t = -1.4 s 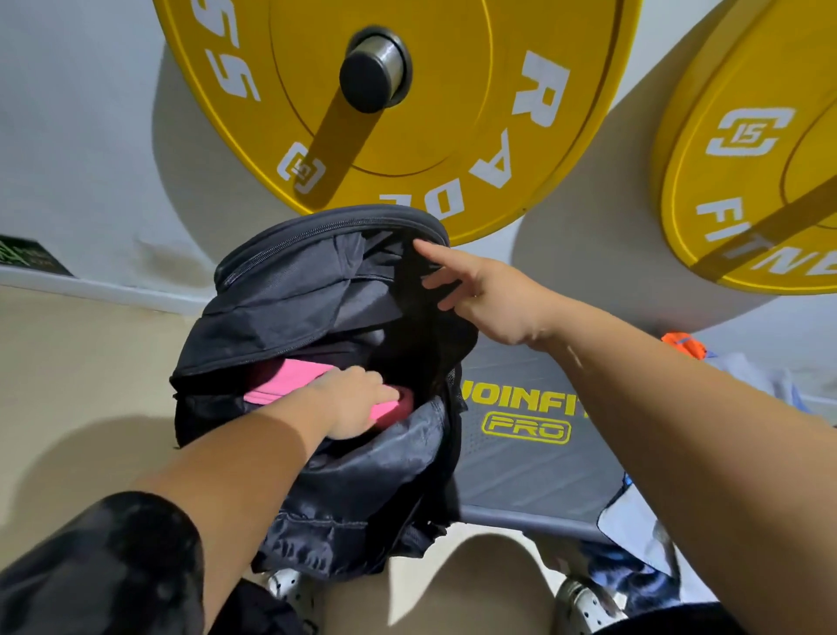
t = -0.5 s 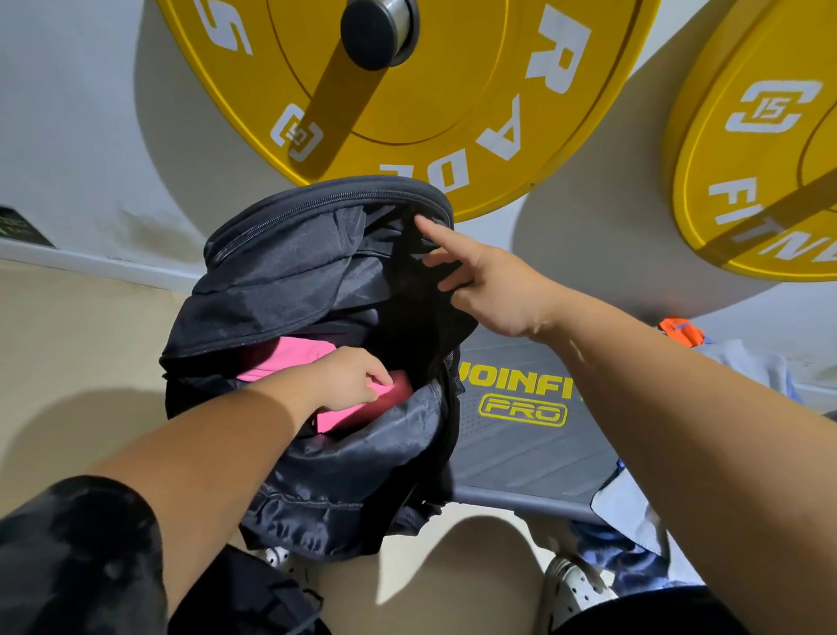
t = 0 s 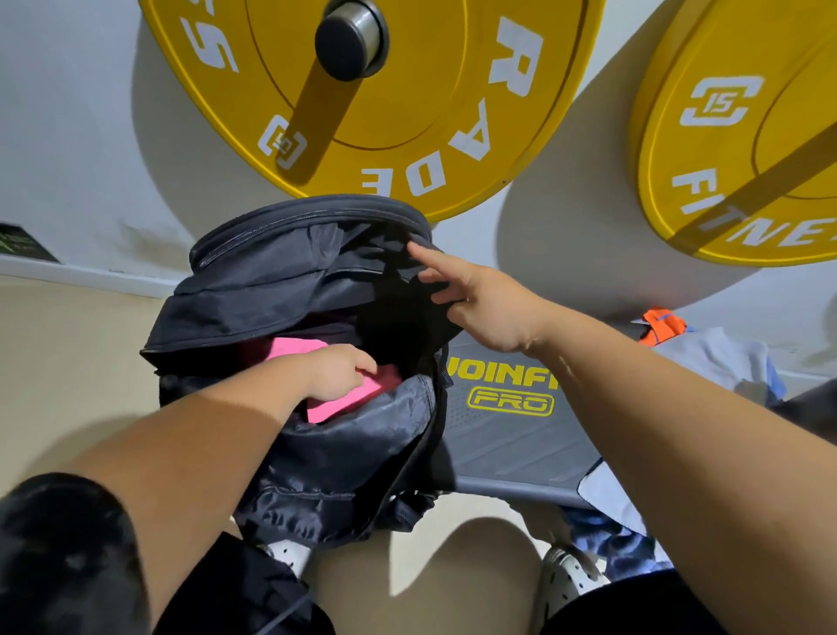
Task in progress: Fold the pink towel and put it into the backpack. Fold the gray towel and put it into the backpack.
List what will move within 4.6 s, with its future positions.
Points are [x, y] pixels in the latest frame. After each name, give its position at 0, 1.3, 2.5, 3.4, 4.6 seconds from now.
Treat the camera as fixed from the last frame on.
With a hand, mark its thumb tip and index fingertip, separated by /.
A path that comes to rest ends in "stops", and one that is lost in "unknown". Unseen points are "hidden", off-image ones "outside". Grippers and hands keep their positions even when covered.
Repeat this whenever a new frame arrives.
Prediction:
pink towel: [343, 393] hidden [301, 362] stops
gray towel: [706, 367] [712, 437] outside outside [638, 468]
left hand: [359, 373]/[377, 368] [652, 466]/[634, 424] [741, 462]/[733, 458] [775, 548]/[646, 500] [582, 374]/[575, 387]
right hand: [463, 311]/[414, 252] [719, 454]/[706, 442] [815, 414]/[803, 421] outside [755, 401]/[750, 408]

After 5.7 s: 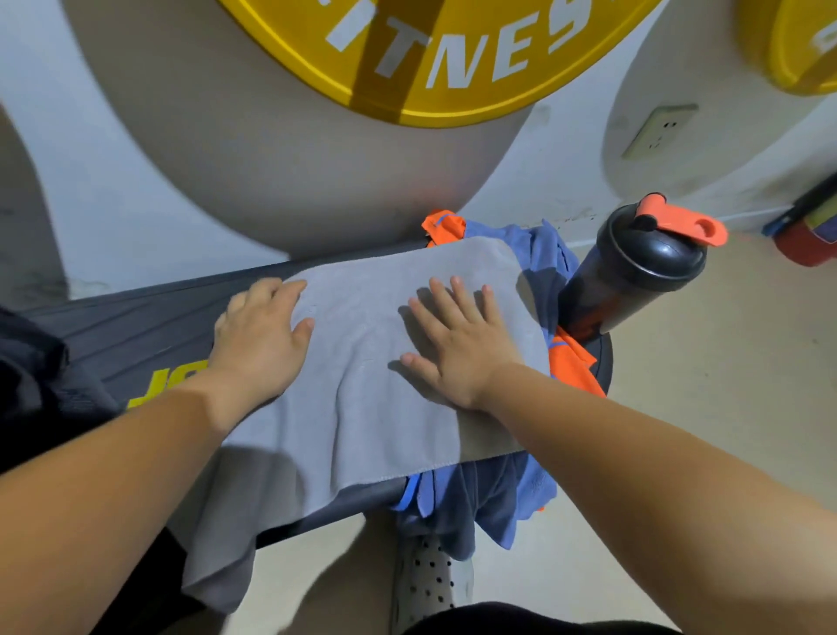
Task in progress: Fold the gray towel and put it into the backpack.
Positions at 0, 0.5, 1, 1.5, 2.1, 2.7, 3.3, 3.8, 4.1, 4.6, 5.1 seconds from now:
gray towel: [379, 373] [363, 382] [364, 377] [364, 379] [383, 371] [391, 371] [405, 369] [402, 343] [390, 335] [414, 325] [363, 314]
left hand: [304, 322]/[297, 288] [219, 417]/[204, 403] [202, 390]/[189, 401] [226, 452]/[197, 394] [217, 502]/[216, 509] [208, 523]/[216, 522] [204, 461]/[190, 437] [147, 470]/[164, 467] [96, 481]/[101, 474] [194, 467]/[182, 485] [67, 454]/[44, 445]
right hand: [406, 350]/[416, 298] [393, 364]/[403, 306] [372, 408]/[378, 341] [392, 429]/[385, 357] [232, 395]/[220, 359] [212, 449]/[222, 450] [256, 402]/[263, 411] [230, 316]/[263, 328] [233, 355]/[205, 338] [286, 322]/[287, 318] [223, 285]/[176, 286]

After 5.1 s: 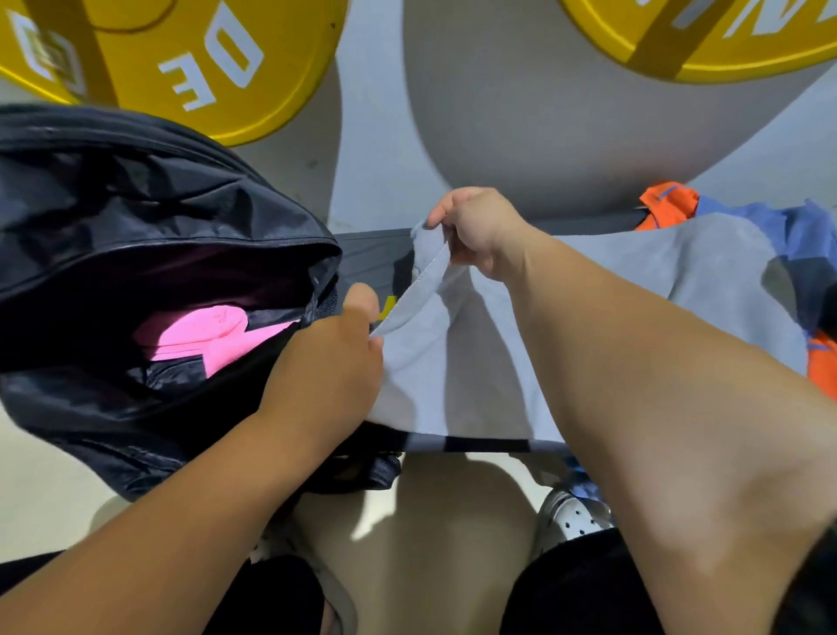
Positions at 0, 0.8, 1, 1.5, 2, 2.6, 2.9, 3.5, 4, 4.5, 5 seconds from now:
gray towel: [602, 268] [510, 341] [481, 344] [582, 334] [599, 340] [589, 343] [626, 296] [624, 322] stops
left hand: [375, 331]/[369, 320] [357, 352]/[369, 355] [339, 353]/[355, 346] [530, 371]/[549, 377] [562, 406]/[585, 395] [528, 344]/[529, 338] [472, 288]/[469, 272] [469, 245]/[474, 245] [474, 220]/[480, 227] [467, 220]/[479, 224] [505, 283]/[491, 259]
right hand: [464, 231]/[436, 226] [443, 225]/[418, 215] [389, 232]/[373, 214] [549, 213]/[521, 211] [577, 260]/[557, 230] [579, 255]/[577, 227] [501, 290]/[506, 260] [474, 303]/[483, 257] [462, 316]/[493, 248] [464, 311]/[491, 250] [514, 292]/[544, 246]

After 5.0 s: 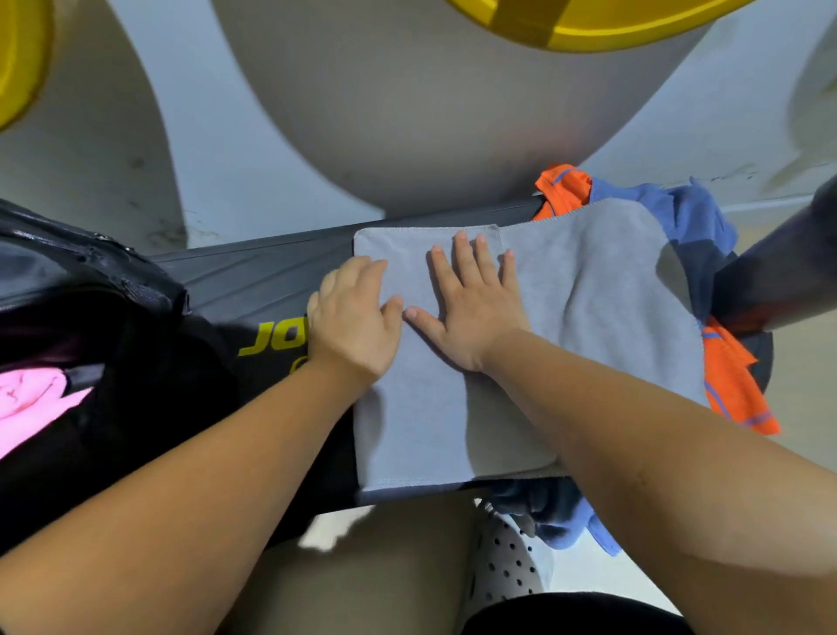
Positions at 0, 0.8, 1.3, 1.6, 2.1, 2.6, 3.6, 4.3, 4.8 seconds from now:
gray towel: [530, 327] [519, 296] [500, 298] [430, 315] [424, 366] [423, 365] [460, 363] [471, 361] [474, 363]
left hand: [396, 297]/[381, 268] [376, 429]/[329, 442] [344, 435]/[321, 445] [268, 446]/[283, 430] [453, 467]/[420, 449] [440, 466]/[433, 463] [566, 458]/[580, 455] [621, 450]/[615, 456] [632, 439]/[610, 451]
right hand: [409, 306]/[439, 247] [335, 322]/[340, 282] [321, 304]/[336, 266] [255, 334]/[265, 280] [414, 302]/[414, 259] [408, 306]/[411, 286] [528, 292]/[502, 272] [577, 279]/[552, 257] [569, 281]/[579, 275]

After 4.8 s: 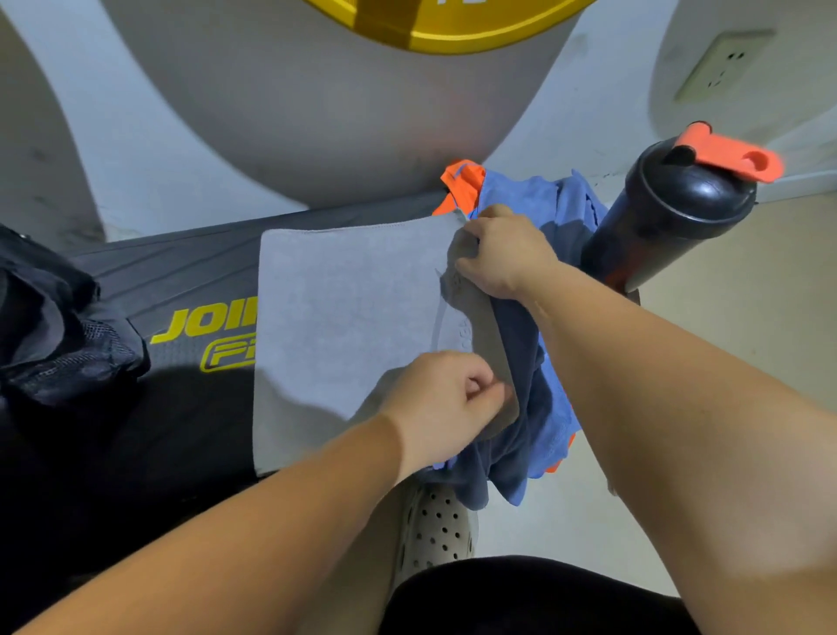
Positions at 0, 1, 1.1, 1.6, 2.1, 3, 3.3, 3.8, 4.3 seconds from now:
gray towel: [377, 334] [395, 348] [395, 351] [394, 350] [358, 313] [342, 358] [340, 359] [344, 361] [328, 359]
left hand: [503, 385]/[488, 398] [317, 248]/[304, 228] [319, 248]/[304, 233] [308, 243]/[299, 235] [253, 205]/[249, 208] [238, 384]/[239, 382] [235, 411]/[237, 417] [239, 423]/[245, 426] [284, 350]/[268, 309]
right hand: [464, 259]/[475, 254] [453, 228]/[458, 226] [453, 231]/[460, 224] [450, 230]/[439, 214] [425, 193]/[428, 196] [471, 348]/[471, 355] [455, 342]/[452, 335] [481, 380]/[474, 377] [344, 334]/[351, 290]

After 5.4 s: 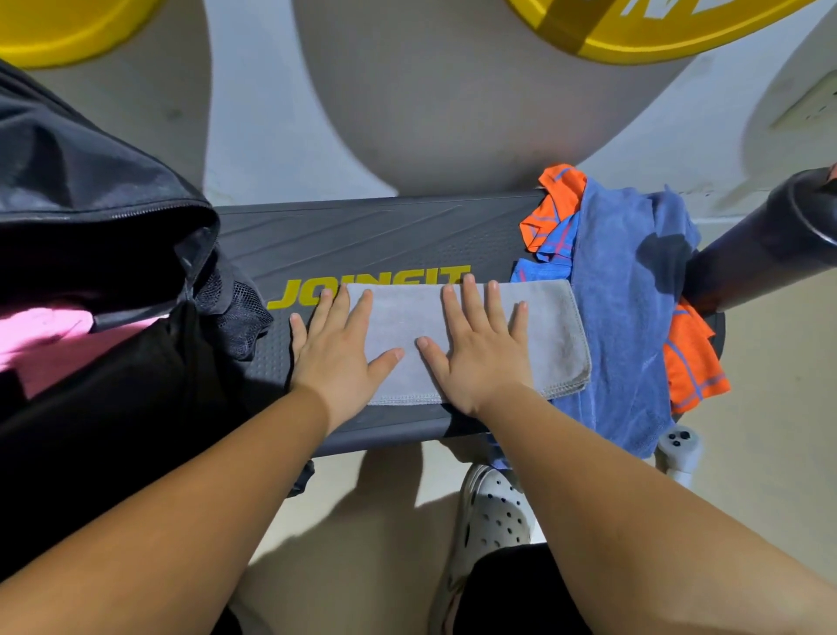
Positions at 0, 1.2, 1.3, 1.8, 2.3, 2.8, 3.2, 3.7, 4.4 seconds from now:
gray towel: [425, 340] [529, 348] [541, 355] [531, 341] [525, 337] [512, 341] [512, 340] [413, 354] [417, 345]
left hand: [399, 344]/[365, 287] [513, 312]/[530, 249] [546, 317]/[567, 260] [518, 316]/[512, 281] [554, 358]/[515, 293] [501, 358]/[445, 310] [486, 354]/[466, 356] [405, 320]/[388, 289] [400, 327]/[378, 306]
right hand: [425, 333]/[452, 284] [587, 275]/[569, 264] [610, 270]/[580, 267] [577, 298]/[550, 327] [559, 305]/[538, 284] [515, 326]/[504, 271] [496, 326]/[483, 277] [447, 333]/[449, 301] [440, 326]/[463, 293]

